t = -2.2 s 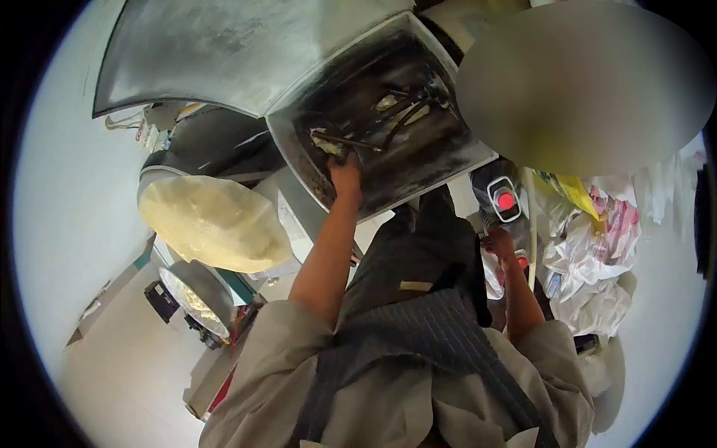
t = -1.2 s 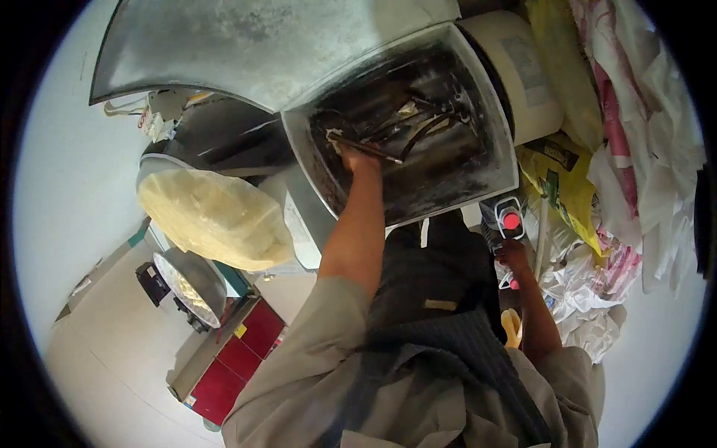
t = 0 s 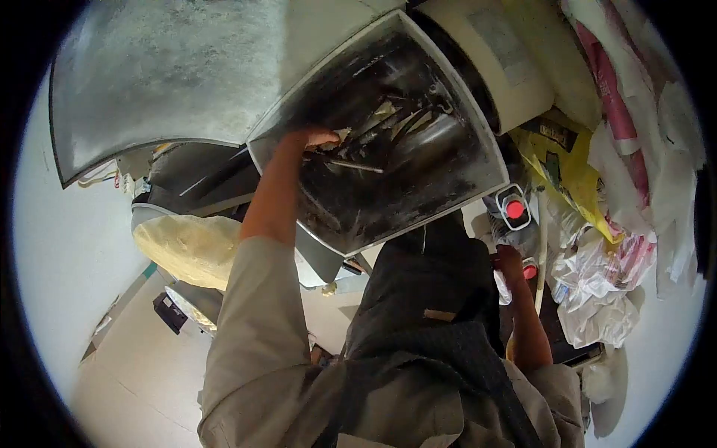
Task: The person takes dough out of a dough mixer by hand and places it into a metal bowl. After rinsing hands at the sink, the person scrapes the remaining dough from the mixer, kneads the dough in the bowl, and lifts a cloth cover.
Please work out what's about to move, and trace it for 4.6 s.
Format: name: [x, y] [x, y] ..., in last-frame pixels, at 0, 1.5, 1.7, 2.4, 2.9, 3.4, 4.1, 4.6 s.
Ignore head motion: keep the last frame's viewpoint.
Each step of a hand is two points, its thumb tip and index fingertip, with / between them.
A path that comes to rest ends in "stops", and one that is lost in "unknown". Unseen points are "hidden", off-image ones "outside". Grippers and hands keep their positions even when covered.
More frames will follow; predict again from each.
ragged lump of dough: [332, 140] [239, 177] [192, 307] [216, 333] hidden hidden hidden hidden
left hand: [336, 144]/[334, 137] [236, 199]/[230, 161] [196, 322]/[182, 289] [208, 338]/[209, 331] [179, 335]/[177, 326] [361, 171]/[365, 158] [414, 136]/[400, 129] [405, 120]/[392, 114]
right hand: [493, 254]/[495, 252] [490, 239]/[495, 239] [476, 239]/[485, 233] [435, 257]/[441, 257] [461, 255]/[467, 254] [481, 244]/[476, 241] [488, 250]/[486, 245] [486, 261]/[489, 253]

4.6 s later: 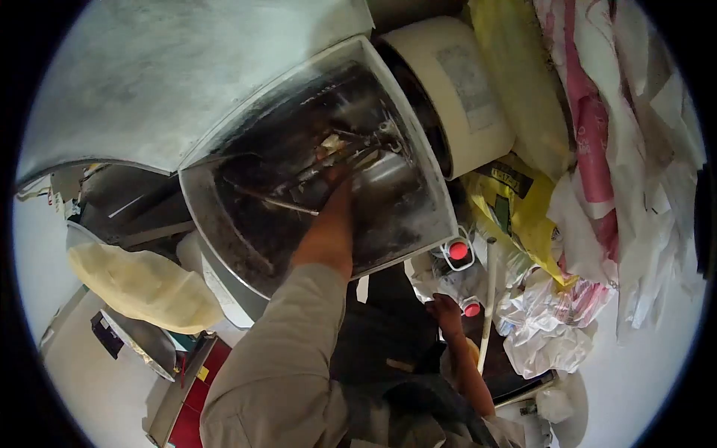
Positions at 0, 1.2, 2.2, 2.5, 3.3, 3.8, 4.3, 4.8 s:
elongated piece of dough: [364, 160] [392, 209] [127, 365] hidden hidden hidden hidden hidden
left hand: [350, 156]/[337, 149] [374, 217]/[370, 217] [133, 369]/[131, 366] [128, 354]/[123, 347] [298, 294]/[304, 284] [293, 284]/[297, 273] stops
right hand: [428, 305]/[432, 297] [426, 303]/[430, 298] [394, 294]/[400, 288] [399, 322]/[403, 315] [430, 189]/[429, 185] [440, 210]/[438, 208] [443, 220]/[441, 219] [437, 186]/[432, 184]

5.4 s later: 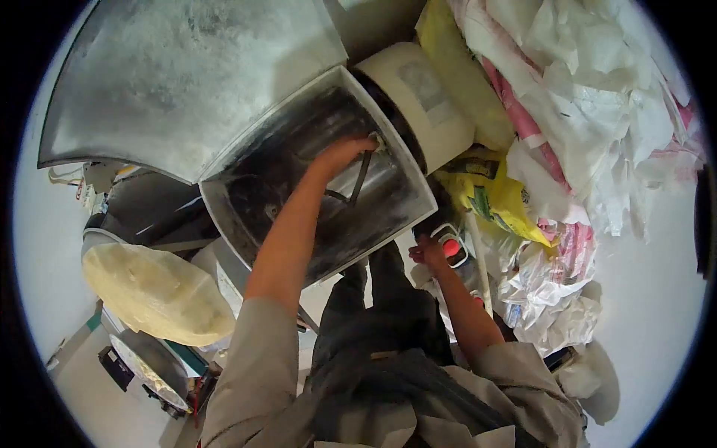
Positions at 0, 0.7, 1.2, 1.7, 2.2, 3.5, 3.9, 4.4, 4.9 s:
small clump of dough scraps: [374, 140] [381, 162] [386, 179] hidden hidden [298, 197] [279, 207] [309, 216] hidden
left hand: [372, 142]/[369, 137] [376, 137]/[374, 132] [392, 173]/[391, 170] [360, 134]/[362, 138] [370, 139]/[366, 135] [310, 198]/[297, 186] [298, 197]/[293, 198] [304, 202]/[303, 203] [324, 222]/[321, 217]
right hand: [421, 235]/[417, 239] [425, 252]/[421, 255] [427, 251]/[425, 252] [431, 259]/[427, 264] stops

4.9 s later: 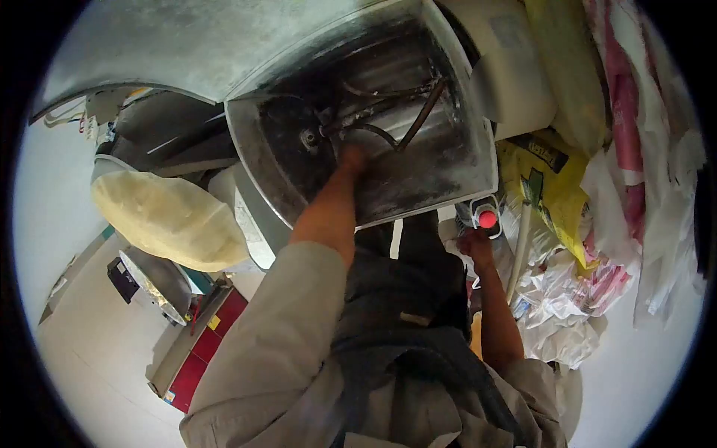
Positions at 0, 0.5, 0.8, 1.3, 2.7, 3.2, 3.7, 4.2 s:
small clump of dough scraps: hidden hidden hidden hidden [243, 350] [177, 349] hidden hidden
left hand: [363, 158]/[361, 151] [350, 143]/[347, 142] [363, 151]/[362, 145] [368, 105]/[368, 90] [247, 356]/[241, 343] [182, 353]/[177, 345] [162, 301]/[147, 293] [159, 293]/[147, 280]
right hand: [469, 231]/[465, 233] [464, 238]/[460, 241] [463, 239]/[459, 240] [464, 241]/[460, 243] [412, 284]/[415, 285] [359, 295]/[362, 294] [302, 325]/[305, 325] [197, 319]/[197, 314]

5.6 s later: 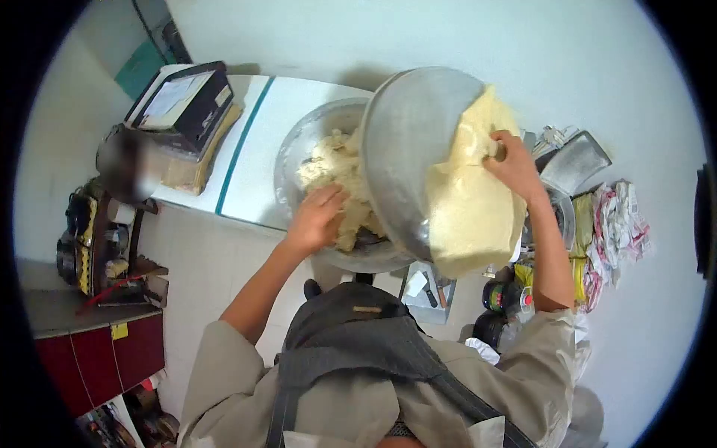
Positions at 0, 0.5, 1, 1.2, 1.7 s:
large round metal lid: [443, 162] [365, 180] stops
yellow cloth cover: [476, 188] [383, 189] [367, 195] [374, 195] [396, 198]
left hand: [342, 215]/[346, 193] [272, 249]/[275, 238] [285, 257]/[284, 254] [279, 240]/[279, 232] [311, 224]/[307, 229]
right hand: [489, 160]/[498, 136] [371, 172]/[370, 144] [388, 187]/[392, 159] [456, 226]/[471, 217] [465, 248]/[462, 256]

